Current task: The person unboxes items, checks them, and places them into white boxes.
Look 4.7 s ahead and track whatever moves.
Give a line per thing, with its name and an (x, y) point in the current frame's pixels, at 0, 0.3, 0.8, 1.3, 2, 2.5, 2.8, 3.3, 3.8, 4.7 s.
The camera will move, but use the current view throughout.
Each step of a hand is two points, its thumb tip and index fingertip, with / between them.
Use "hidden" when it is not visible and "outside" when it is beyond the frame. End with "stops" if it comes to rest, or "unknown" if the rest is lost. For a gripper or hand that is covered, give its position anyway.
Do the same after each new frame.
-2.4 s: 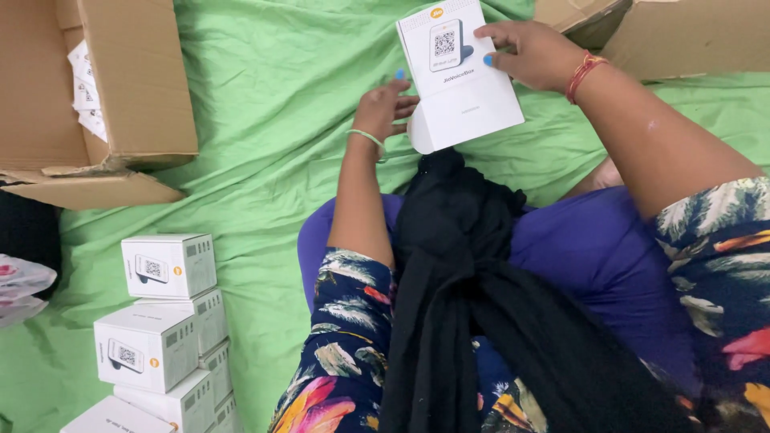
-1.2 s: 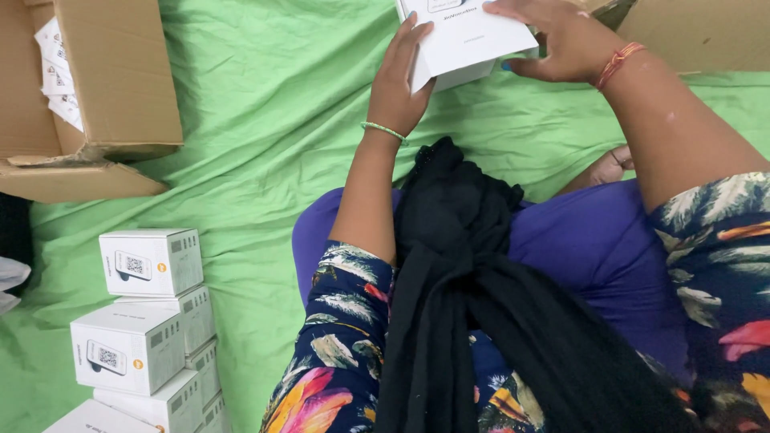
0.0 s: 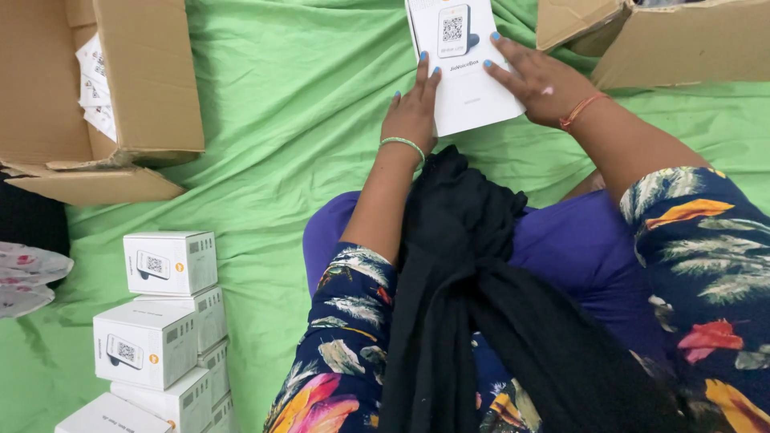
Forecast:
white product box with QR device picture: (463, 63) (462, 41) (467, 45) (465, 55) (448, 39) (466, 29) (471, 29) (468, 37) (463, 62) (466, 35)
left hand: (431, 136)/(438, 65) (422, 89)/(403, 47) (427, 77)/(419, 48) (430, 89)/(417, 37) (425, 72)/(416, 31) (425, 64)/(426, 39) (433, 68)/(432, 37) (434, 91)/(437, 59) (448, 156)/(442, 83) (436, 76)/(411, 26)
right hand: (524, 88)/(485, 60) (513, 58)/(497, 33) (497, 59)/(505, 12) (507, 71)/(500, 33) (506, 46)/(505, 11) (470, 76)/(452, 55) (461, 71)/(458, 46) (497, 111)/(465, 95) (500, 129)/(487, 55) (524, 1)/outside

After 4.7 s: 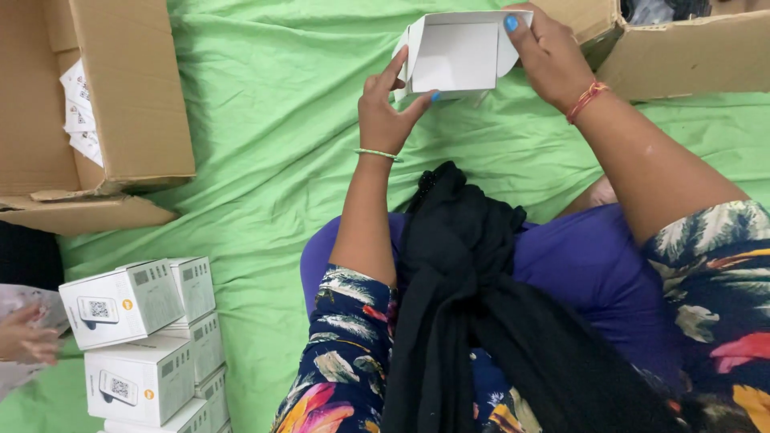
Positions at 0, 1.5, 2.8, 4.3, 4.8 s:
white product box with QR device picture: (457, 54) (442, 63) outside hidden hidden
white product box with QR device picture: (120, 304) (120, 304) (120, 304) (186, 274) (319, 95)
left hand: (430, 93)/(403, 47) (452, 90)/(422, 31) outside (204, 306)/(218, 285) (288, 128)/(278, 139)
right hand: (511, 21)/(505, 15) (467, 101)/(456, 41) outside (212, 266)/(219, 235) (377, 86)/(380, 41)

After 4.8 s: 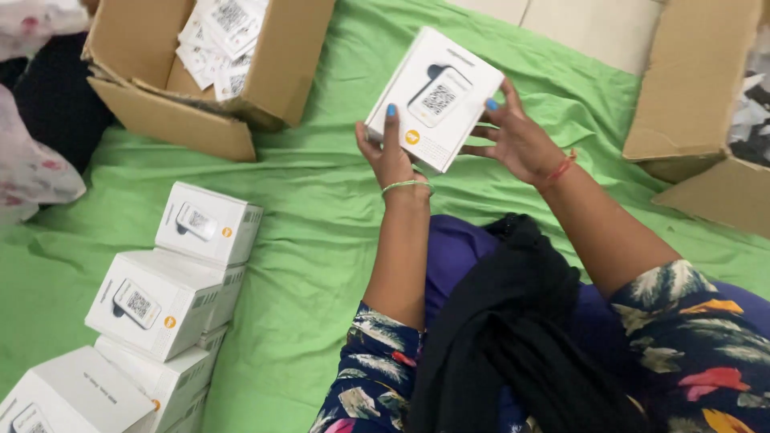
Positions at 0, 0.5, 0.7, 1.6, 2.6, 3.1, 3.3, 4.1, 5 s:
white product box with QR device picture: (434, 99) (548, 116) (534, 115) (563, 122) (602, 108) (574, 115) (577, 115) (578, 124) (572, 139)
left hand: (386, 117)/(358, 124) (503, 135)/(483, 101) (493, 144)/(474, 104) (520, 123)/(496, 111) (527, 148)/(536, 113) (541, 151)/(521, 84) (533, 147)/(534, 89) (527, 154)/(548, 98) (536, 122)/(521, 125)
right hand: (488, 111)/(491, 78) (576, 138)/(580, 131) (553, 142)/(561, 137) (615, 117)/(585, 123) (589, 136)/(605, 84) (584, 153)/(607, 103) (572, 155)/(624, 80) (602, 126)/(596, 109) (541, 168)/(559, 133)

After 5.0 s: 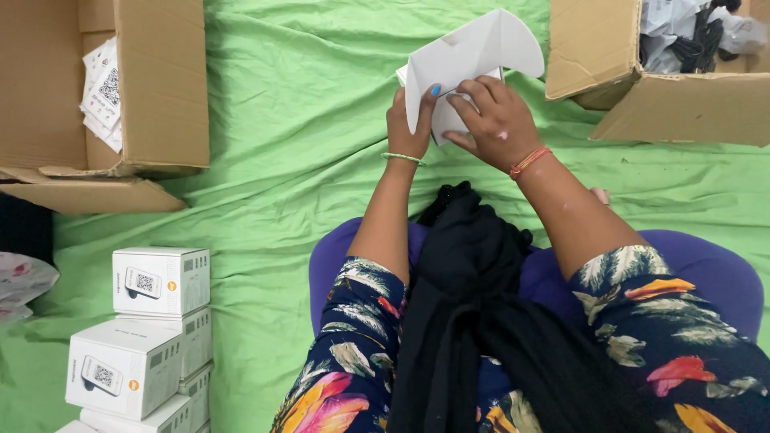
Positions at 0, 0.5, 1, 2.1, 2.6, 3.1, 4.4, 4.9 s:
white product box with QR device picture: (457, 102) (458, 107) (450, 106) (468, 120) (473, 115) (471, 96) (468, 93) (452, 105)
black cable in translucent wrapper: hidden hidden hidden hidden hidden hidden (498, 87) outside
left hand: (435, 89)/(427, 95) (419, 75)/(421, 86) (382, 5)/(377, 2) (421, 102)/(404, 53) (459, 125)/(447, 70) (450, 112)/(451, 90) (458, 117)/(466, 62) outside
right hand: (450, 135)/(453, 97) (466, 154)/(460, 151) (464, 139)/(478, 110) (474, 134)/(443, 90) (476, 124)/(452, 82) (452, 126)/(472, 104) (497, 105)/(504, 77) (700, 1)/outside

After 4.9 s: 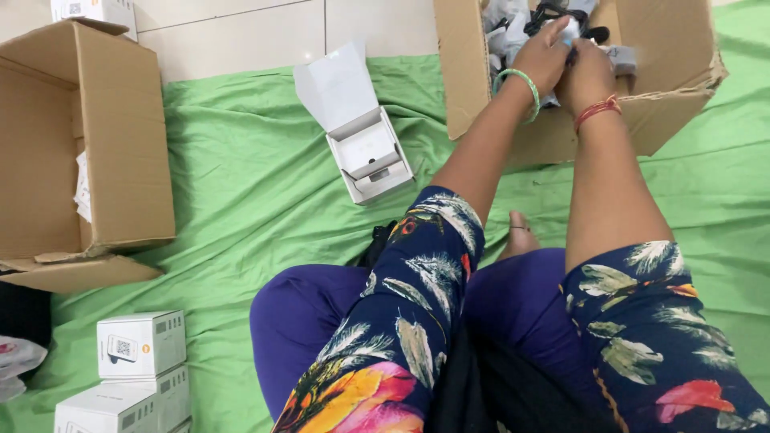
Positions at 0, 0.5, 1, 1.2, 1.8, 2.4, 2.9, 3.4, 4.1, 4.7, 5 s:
white product box with QR device picture: (369, 154) (369, 154) (388, 172) (389, 175) (380, 175) (388, 161) (394, 157) (395, 163) (385, 175) (385, 171) (383, 150)
left hand: (563, 41)/(569, 10) (304, 113)/(285, 107) (372, 159)/(341, 117) (382, 189)/(339, 124) (376, 178)/(344, 130) (369, 187)/(344, 124) (374, 186)/(354, 123) (378, 187)/(356, 132) (347, 176)/(356, 148) (370, 222)/(375, 165) (377, 180)/(347, 146)
right hand: (562, 50)/(577, 32) (393, 81)/(391, 51) (388, 94)/(387, 75) (412, 158)/(386, 94) (396, 97)/(385, 88) (419, 170)/(405, 113) (422, 163)/(408, 114) (419, 162)/(406, 119) (427, 161)/(396, 134) (419, 213)/(393, 162) (420, 168)/(425, 110)

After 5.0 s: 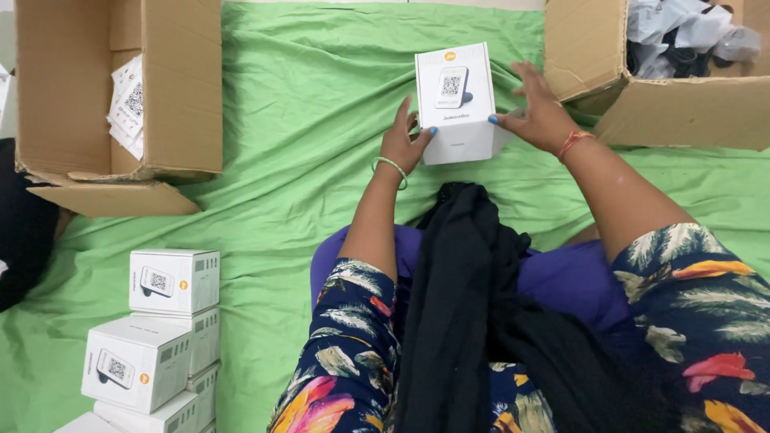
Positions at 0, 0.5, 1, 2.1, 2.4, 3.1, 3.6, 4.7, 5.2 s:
white product box with QR device picture: (457, 103) (470, 91) (455, 80) (450, 106) (474, 63) outside hidden hidden hidden
left hand: (436, 137)/(408, 96) (432, 105)/(414, 84) (423, 92)/(410, 70) (402, 98)/(406, 105) (450, 77)/(423, 61) outside (306, 162)/(284, 160) (219, 309)/(230, 320) (231, 289)/(243, 298)
right hand: (492, 129)/(509, 65) (515, 66)/(504, 62) (498, 72)/(489, 90) (485, 89)/(486, 78) (501, 85)/(518, 45) outside (380, 178)/(366, 152) (229, 276)/(249, 262) (226, 259)/(240, 231)

